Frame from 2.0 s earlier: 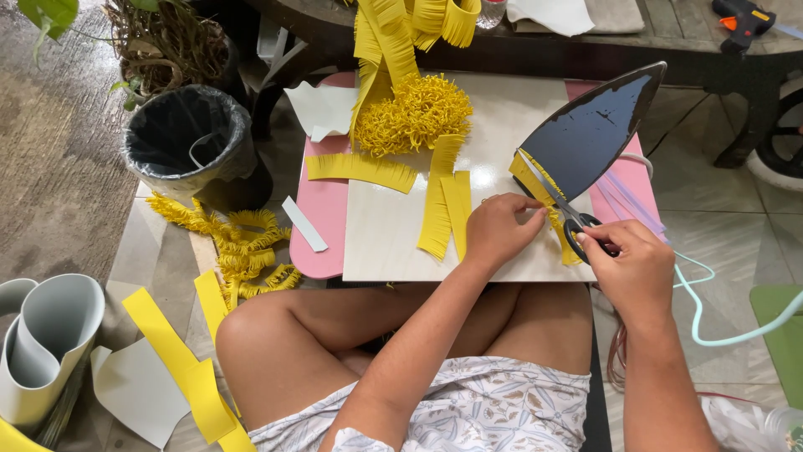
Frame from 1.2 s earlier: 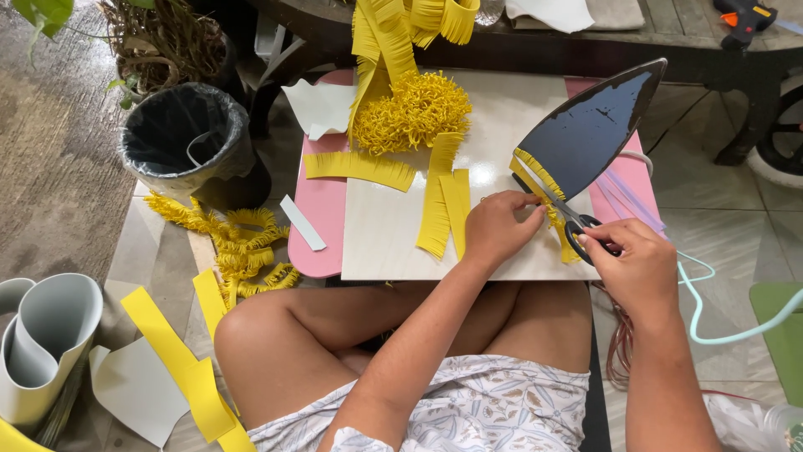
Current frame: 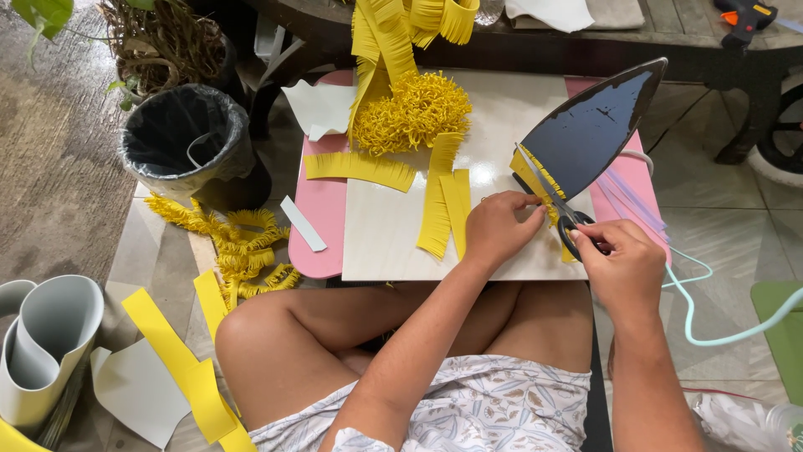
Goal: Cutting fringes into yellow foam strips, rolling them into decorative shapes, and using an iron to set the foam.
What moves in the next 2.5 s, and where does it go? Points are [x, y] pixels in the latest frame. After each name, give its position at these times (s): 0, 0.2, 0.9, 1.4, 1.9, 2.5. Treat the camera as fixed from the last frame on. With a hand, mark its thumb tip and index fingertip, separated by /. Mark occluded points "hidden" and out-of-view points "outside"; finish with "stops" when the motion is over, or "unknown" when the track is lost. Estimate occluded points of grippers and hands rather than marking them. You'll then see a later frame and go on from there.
black-handled scissors: [561, 207] [561, 208] [562, 210] [565, 211] [590, 239] [596, 274]
fringed yellow foam strip: [546, 201] [546, 201] [547, 204] [549, 204] [522, 224] [523, 239]
left hand: [541, 210]/[534, 206] [542, 210]/[533, 206] [541, 210]/[532, 206] [532, 208]/[524, 206] [486, 198]/[488, 163] [498, 217]/[493, 217]
right hand: [579, 239]/[584, 227] [580, 238]/[583, 226] [581, 239]/[585, 227] [586, 242]/[589, 230] [617, 276]/[617, 265] [617, 309]/[622, 295]

